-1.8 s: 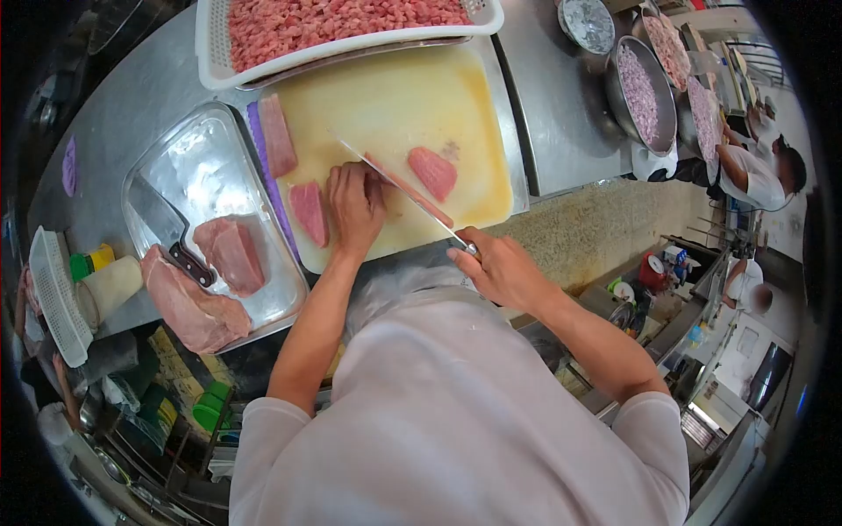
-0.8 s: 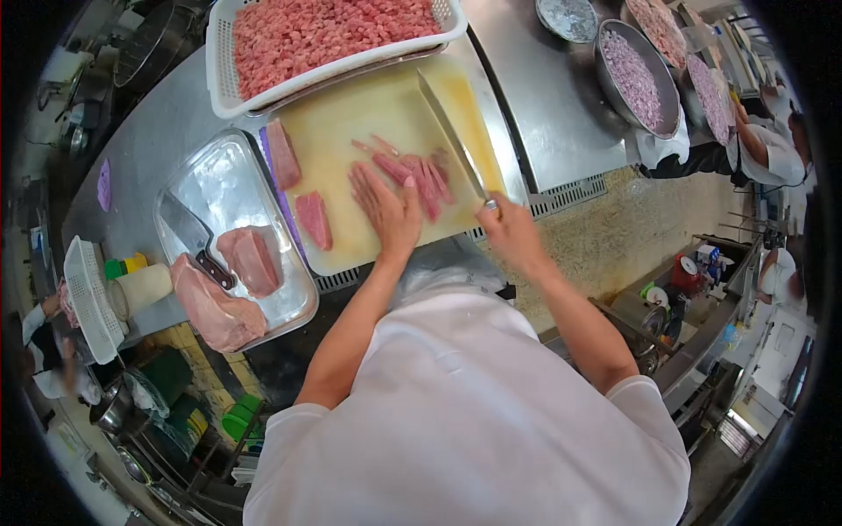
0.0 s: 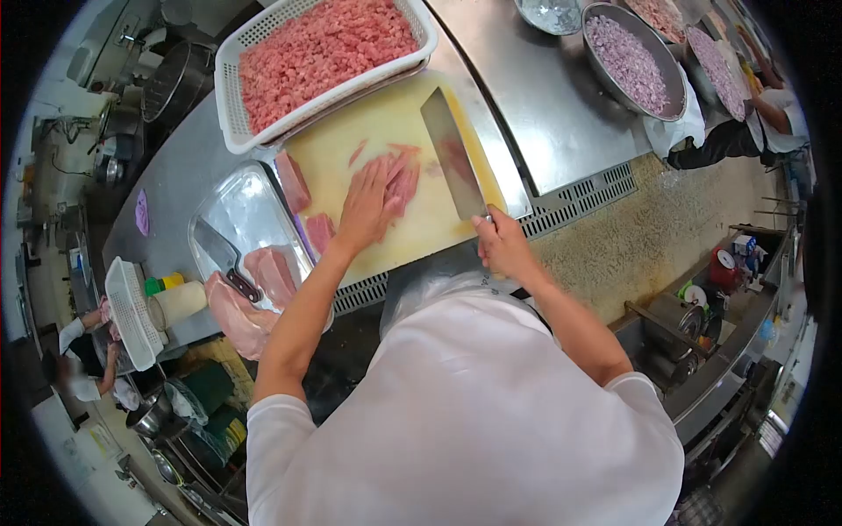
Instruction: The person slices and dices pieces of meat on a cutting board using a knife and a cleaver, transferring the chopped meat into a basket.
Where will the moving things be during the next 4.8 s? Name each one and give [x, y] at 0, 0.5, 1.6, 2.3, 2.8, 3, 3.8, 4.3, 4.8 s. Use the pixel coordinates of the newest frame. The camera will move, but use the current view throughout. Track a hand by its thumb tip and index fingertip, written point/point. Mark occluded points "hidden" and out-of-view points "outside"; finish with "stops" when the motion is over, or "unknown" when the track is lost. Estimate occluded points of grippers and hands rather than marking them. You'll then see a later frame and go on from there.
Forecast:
steel cleaver with wooden handle: [455, 164] [456, 164] [435, 165] [433, 170] [430, 178] [405, 154] [392, 152] [387, 161] [388, 172]
left hand: [396, 199]/[384, 161] [390, 157]/[387, 149] [383, 159]/[369, 158] [413, 194]/[389, 163] [414, 176]/[400, 166] [416, 180]/[400, 169] [397, 179]/[393, 169] [389, 185]/[388, 175] [385, 187]/[384, 177]
right hand: [473, 220]/[478, 231] [470, 223]/[472, 227] [457, 218]/[459, 212] [460, 224]/[464, 218] [467, 228]/[478, 221] [442, 199]/[454, 196] [429, 197]/[444, 203] [426, 211]/[443, 218] [423, 218]/[441, 226]

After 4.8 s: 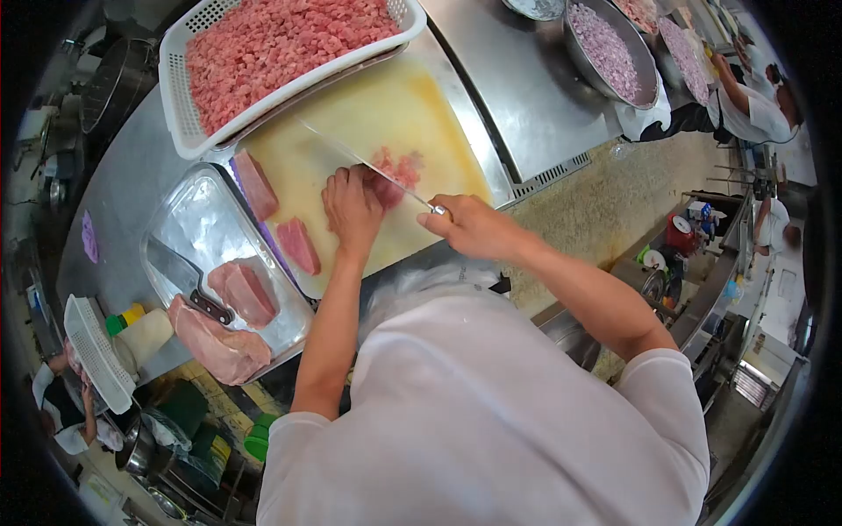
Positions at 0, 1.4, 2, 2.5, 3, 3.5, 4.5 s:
steel cleaver with wooden handle: [375, 168] [348, 171] [343, 175] [356, 175] [365, 193] [348, 189] [314, 181]
left hand: [364, 183]/[363, 172] [361, 198]/[360, 186] [359, 207]/[355, 193] [386, 231]/[358, 202] [359, 206]/[351, 190] [355, 206]/[348, 192] [345, 218]/[343, 208]
right hand: [422, 219]/[435, 223] [392, 220]/[410, 225] [393, 224]/[413, 230] [404, 222]/[413, 222] [421, 242]/[433, 230] [393, 232]/[405, 224] [361, 224]/[376, 216]

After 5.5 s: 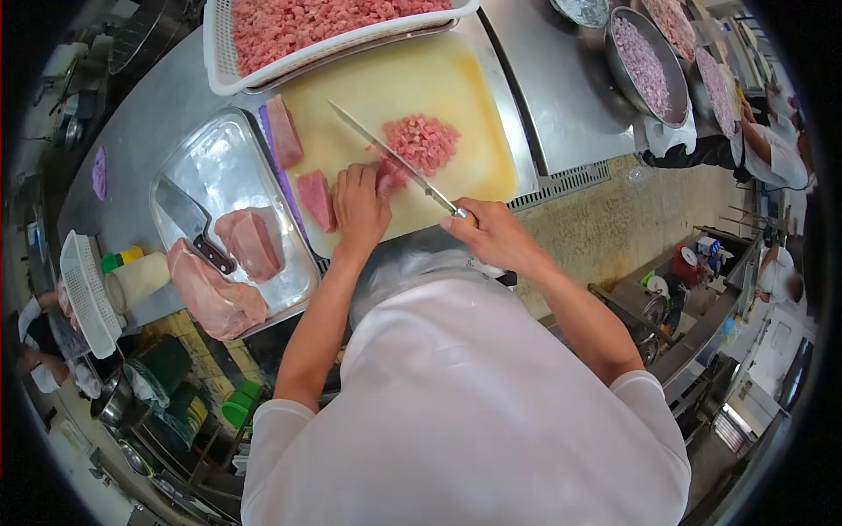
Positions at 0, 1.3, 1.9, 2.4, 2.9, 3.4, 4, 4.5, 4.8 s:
steel cleaver with wooden handle: [399, 160] [360, 159] [378, 160] [362, 155] [361, 157] [380, 177] [382, 175] [419, 139] [417, 148]
bunch of cut pink meat: [414, 149] [409, 151] [411, 152] [410, 153] [410, 153] [432, 135] stops
left hand: [389, 183]/[380, 164] [372, 194]/[372, 184] [385, 196]/[379, 183] [371, 197]/[374, 187] [372, 197]/[375, 190] [350, 163]/[339, 151] [341, 199]/[340, 198] [408, 170]/[411, 159] [402, 168]/[406, 162]
right hand: [445, 222]/[452, 213] [401, 216]/[416, 220] [420, 223]/[426, 217] [401, 214]/[416, 222] [392, 215]/[404, 222] [440, 239]/[448, 225] [422, 235]/[428, 237] [458, 194]/[462, 191] [464, 204]/[460, 207]

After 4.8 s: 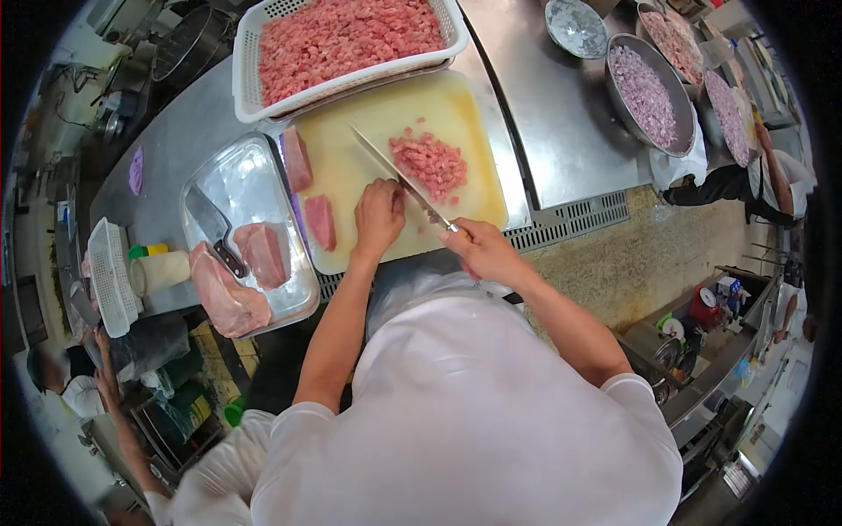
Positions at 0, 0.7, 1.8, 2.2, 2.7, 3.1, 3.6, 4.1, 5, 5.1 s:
steel cleaver with wooden handle: [403, 180] [380, 158] [485, 194] [491, 170] [437, 158] [414, 118] [495, 184] [468, 160] [411, 162] [399, 143]
bunch of cut pink meat: [429, 163] [429, 163] [429, 163] [438, 164] [423, 146] [379, 82] hidden hidden hidden hidden
left hand: [396, 198]/[399, 192] [392, 204]/[393, 199] [399, 185]/[376, 149] [456, 183]/[434, 133] [441, 148]/[421, 124] [397, 74]/[370, 51] [382, 129]/[374, 116] [428, 202]/[400, 168] [424, 178]/[391, 151] [412, 162]/[375, 131]
right hand: [441, 233]/[443, 236] [415, 206]/[427, 224] [529, 272]/[537, 253] [512, 238]/[506, 234] [454, 213]/[448, 222] [443, 209]/[436, 213] [508, 253]/[504, 247] [483, 223]/[479, 217] [432, 243]/[431, 235] [424, 240]/[425, 230]

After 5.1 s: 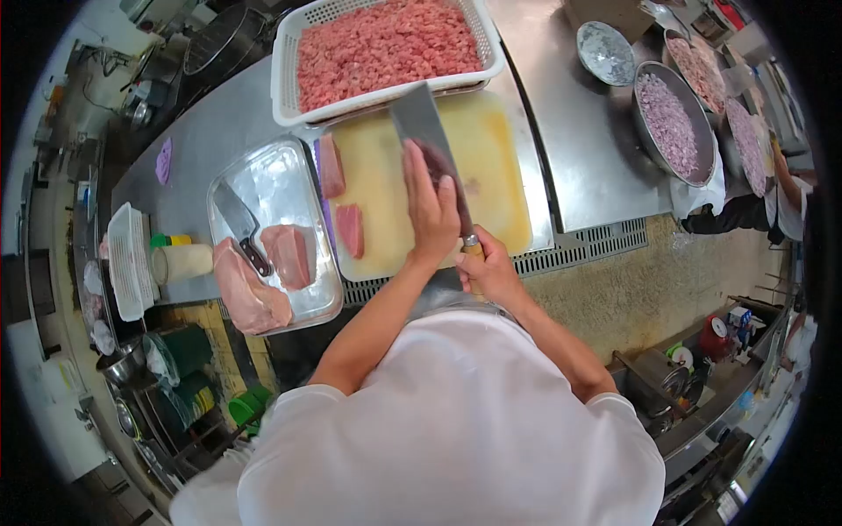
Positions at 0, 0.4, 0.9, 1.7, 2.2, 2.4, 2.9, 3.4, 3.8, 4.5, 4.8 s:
steel cleaver with wooden handle: [435, 160] [436, 178] [451, 192] [452, 211] [429, 185] [424, 183] [419, 175] [409, 176] [420, 193] [469, 166] [497, 174]
pink meat slice: [350, 229] [350, 229] [372, 211] [430, 194] [428, 193] [429, 192] [428, 191] [430, 191] [433, 193] [442, 193] [450, 192]
left hand: [447, 180]/[413, 146] [308, 76]/[310, 73] [372, 218]/[354, 207] [418, 200]/[420, 182] [419, 193]/[417, 183] [418, 198]/[417, 187] [410, 200]/[414, 188] [405, 199]/[411, 187] [405, 198]/[410, 190] [415, 206]/[394, 188] [479, 205]/[426, 171]
right hand: [453, 256]/[454, 246] [466, 257]/[468, 237] [479, 259]/[479, 241] [484, 274]/[491, 263] [456, 237]/[465, 234] [455, 240]/[465, 237] [450, 233]/[457, 207] [441, 230]/[451, 211] [453, 251]/[463, 240] [500, 233]/[510, 240] [515, 237]/[521, 244]

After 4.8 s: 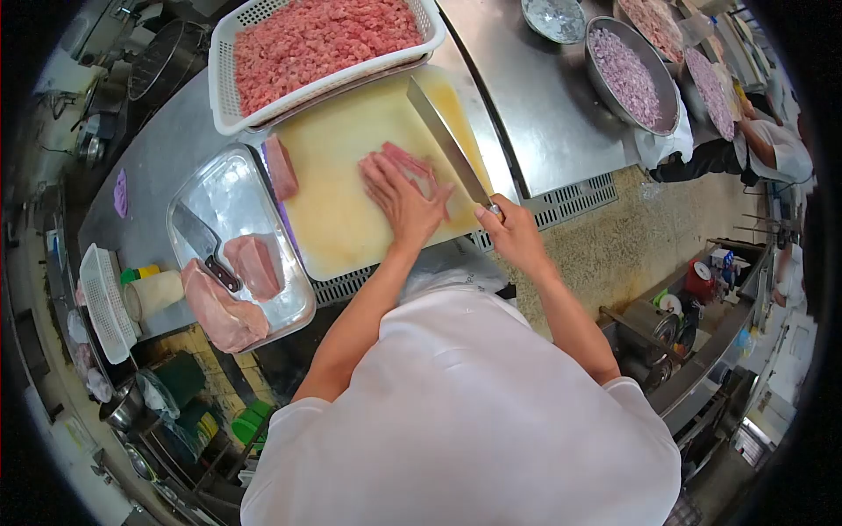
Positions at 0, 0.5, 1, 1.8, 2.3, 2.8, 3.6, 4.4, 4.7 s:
steel cleaver with wooden handle: [451, 147] [459, 143] [449, 143] [438, 131] [423, 139] [454, 148] [475, 167] [435, 159] [435, 164]
pink meat slice: [405, 174] [405, 155] [395, 153] [381, 195] [389, 169] [389, 173] [389, 178] [400, 170] [405, 167]
left hand: [437, 182]/[376, 155] [406, 172]/[400, 134] [394, 177]/[392, 161] [384, 159]/[387, 152] [345, 159]/[375, 151] [363, 145]/[394, 143] [399, 125]/[407, 117] [404, 187]/[383, 153] [390, 160]/[387, 148]
right hand: [479, 209]/[487, 216] [482, 201]/[491, 209] [477, 204]/[485, 207] [493, 177]/[466, 189] [482, 192]/[454, 208] [491, 199]/[471, 217] [474, 227]/[478, 220] [472, 211]/[477, 207] [489, 206]/[491, 201]

